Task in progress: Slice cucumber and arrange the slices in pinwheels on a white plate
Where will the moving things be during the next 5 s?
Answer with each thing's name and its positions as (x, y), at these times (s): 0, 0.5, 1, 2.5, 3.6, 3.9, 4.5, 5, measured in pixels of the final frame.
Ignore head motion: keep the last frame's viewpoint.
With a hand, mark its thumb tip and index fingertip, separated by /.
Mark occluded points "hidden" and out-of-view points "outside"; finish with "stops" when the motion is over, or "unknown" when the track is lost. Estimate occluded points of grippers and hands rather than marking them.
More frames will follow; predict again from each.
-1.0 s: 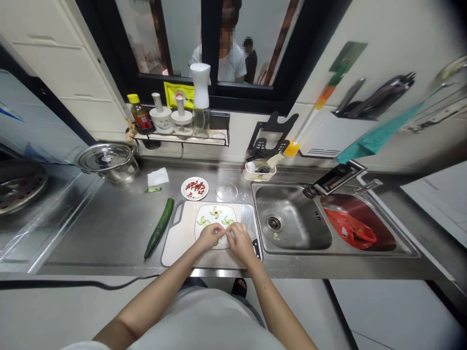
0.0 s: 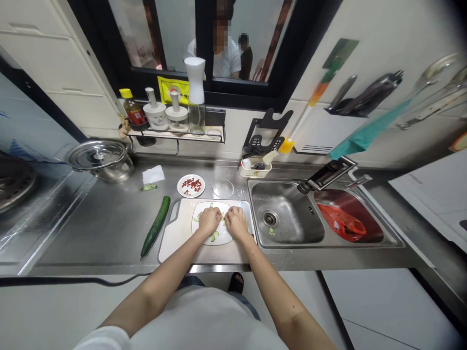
left hand: (220, 215)/(219, 216) (222, 214)/(221, 217) (221, 215)/(220, 216) (221, 215)/(221, 216) (186, 188)/(187, 189) (192, 184)/(190, 183) stops
right hand: (226, 217)/(226, 217) (226, 217)/(226, 217) (228, 216)/(227, 216) (230, 216)/(228, 216) (230, 225)/(227, 227) (230, 225)/(228, 226) (231, 225)/(229, 226) (227, 225)/(225, 226)

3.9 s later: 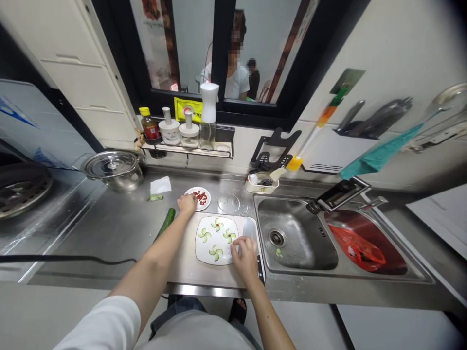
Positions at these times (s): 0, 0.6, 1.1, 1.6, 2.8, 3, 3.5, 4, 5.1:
small red chili piece: hidden hidden (196, 199) (207, 208) (216, 242) (216, 243) hidden hidden hidden
left hand: (197, 197)/(195, 196) (198, 196)/(196, 195) (198, 198)/(198, 197) (208, 208)/(208, 209) (213, 239)/(214, 241) (214, 241)/(214, 243) (209, 248)/(210, 247) (213, 249)/(212, 249) (213, 248)/(213, 250)
right hand: (235, 244)/(232, 245) (235, 244)/(233, 245) (232, 244)/(229, 245) (228, 238)/(227, 240) (219, 241)/(216, 242) (220, 242)/(217, 243) (218, 248)/(217, 251) stops

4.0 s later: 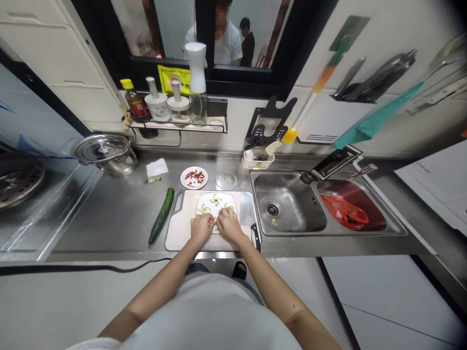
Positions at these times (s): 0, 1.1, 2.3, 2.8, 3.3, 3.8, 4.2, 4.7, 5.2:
left hand: (214, 220)/(213, 221) (214, 220)/(214, 222) (208, 232)/(209, 231) (201, 215)/(202, 214) (197, 195)/(196, 194) (194, 184)/(194, 183) (195, 182)/(194, 180) (193, 181)/(193, 181) (193, 180)/(194, 177)
right hand: (218, 220)/(217, 221) (220, 220)/(219, 221) (225, 217)/(222, 218) (227, 215)/(226, 215) (227, 222)/(225, 224) (226, 218)/(223, 220) (224, 211)/(222, 213) stops

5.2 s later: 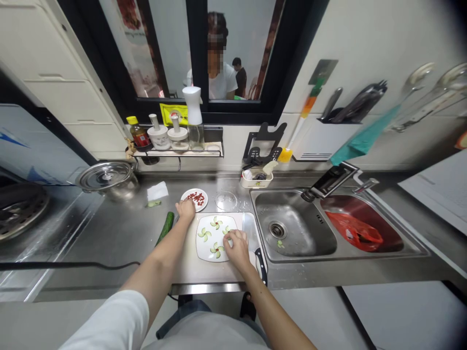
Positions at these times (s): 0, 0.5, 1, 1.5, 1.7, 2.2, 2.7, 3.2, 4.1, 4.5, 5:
small red chili piece: hidden (201, 209) (207, 222) (209, 226) (208, 227) hidden hidden hidden hidden hidden hidden
left hand: (192, 203)/(193, 199) (200, 208)/(201, 210) (207, 221)/(206, 223) (208, 227)/(207, 228) (208, 228)/(207, 230) (198, 223)/(198, 223) (199, 231)/(200, 231) stops
right hand: (227, 238)/(224, 240) (221, 224)/(219, 225) (213, 222)/(210, 221) (211, 227)/(209, 227) (210, 228)/(210, 229) (209, 230)/(208, 231) stops

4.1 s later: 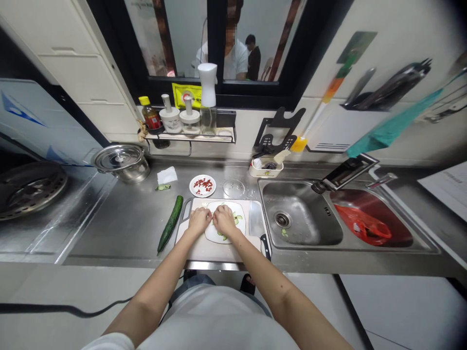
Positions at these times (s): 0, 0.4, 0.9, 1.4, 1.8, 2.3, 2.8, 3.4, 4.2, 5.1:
left hand: (210, 216)/(210, 217) (210, 216)/(210, 217) (210, 215)/(210, 217) (206, 216)/(207, 215) (210, 216)/(209, 216) (210, 216)/(210, 217) (203, 218)/(204, 218) (205, 228)/(205, 224) (209, 233)/(207, 226) (207, 230)/(203, 223)
right hand: (215, 217)/(215, 217) (215, 216)/(215, 217) (214, 216)/(215, 217) (217, 216)/(217, 217) (214, 216)/(214, 217) (216, 216)/(215, 217) (239, 222)/(236, 219) (245, 234)/(245, 229) (244, 236)/(243, 229) (237, 230)/(237, 228)

